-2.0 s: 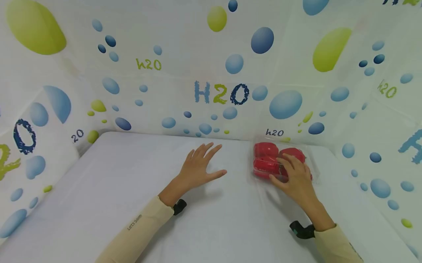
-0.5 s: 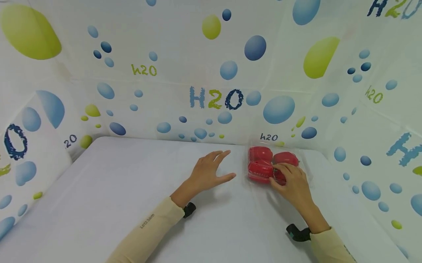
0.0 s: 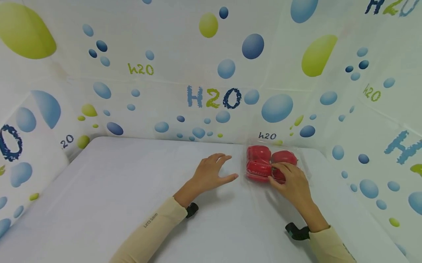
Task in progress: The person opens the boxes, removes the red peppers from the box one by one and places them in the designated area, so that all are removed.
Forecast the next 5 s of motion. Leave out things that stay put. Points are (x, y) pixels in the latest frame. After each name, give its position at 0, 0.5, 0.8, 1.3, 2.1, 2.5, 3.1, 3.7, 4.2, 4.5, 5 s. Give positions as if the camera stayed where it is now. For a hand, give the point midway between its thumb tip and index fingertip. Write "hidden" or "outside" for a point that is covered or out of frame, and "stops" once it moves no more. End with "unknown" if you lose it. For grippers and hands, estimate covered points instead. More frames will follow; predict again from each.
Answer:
left hand: (228, 167) (233, 170) (235, 172) (239, 174) stops
right hand: (266, 172) (266, 172) (266, 172) (266, 172) (266, 172) (266, 172) (271, 173) (277, 174) (280, 176) stops

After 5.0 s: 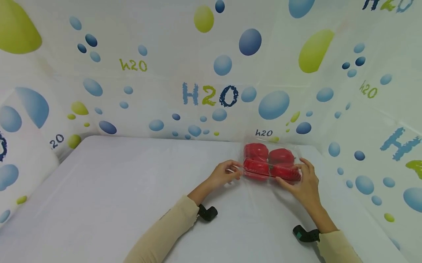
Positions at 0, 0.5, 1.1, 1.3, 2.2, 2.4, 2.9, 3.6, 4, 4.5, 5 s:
right hand: (281, 174) (281, 175) (283, 175) (284, 175) (287, 175) (287, 175) (287, 174) (289, 172) (289, 173) (292, 174) (294, 174)

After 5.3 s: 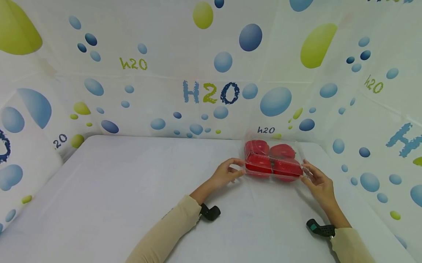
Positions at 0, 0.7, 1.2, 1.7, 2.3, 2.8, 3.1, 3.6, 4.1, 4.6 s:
right hand: (297, 171) (300, 169) (303, 167) (305, 166) (300, 168) (299, 169) (300, 172) (305, 172) stops

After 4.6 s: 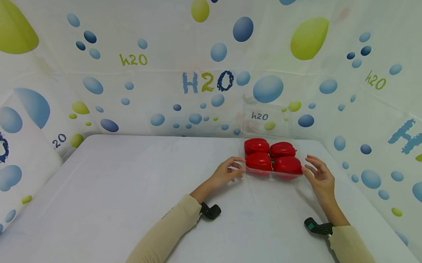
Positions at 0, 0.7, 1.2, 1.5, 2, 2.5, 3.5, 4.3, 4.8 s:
right hand: (301, 163) (287, 164) (282, 164) (282, 165) (280, 164) (280, 161) stops

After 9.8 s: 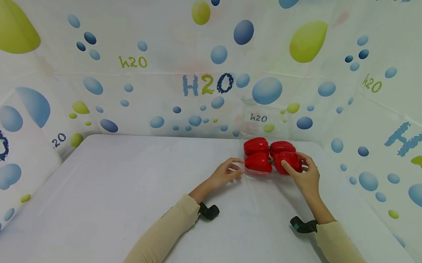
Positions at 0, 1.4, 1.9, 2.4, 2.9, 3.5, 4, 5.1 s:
red bell pepper: (288, 163) (289, 162) (287, 163) (284, 164) (282, 165) (280, 166) (278, 168) (272, 171)
right hand: (285, 157) (287, 156) (284, 156) (282, 157) (279, 158) (276, 159) (273, 160) (267, 164)

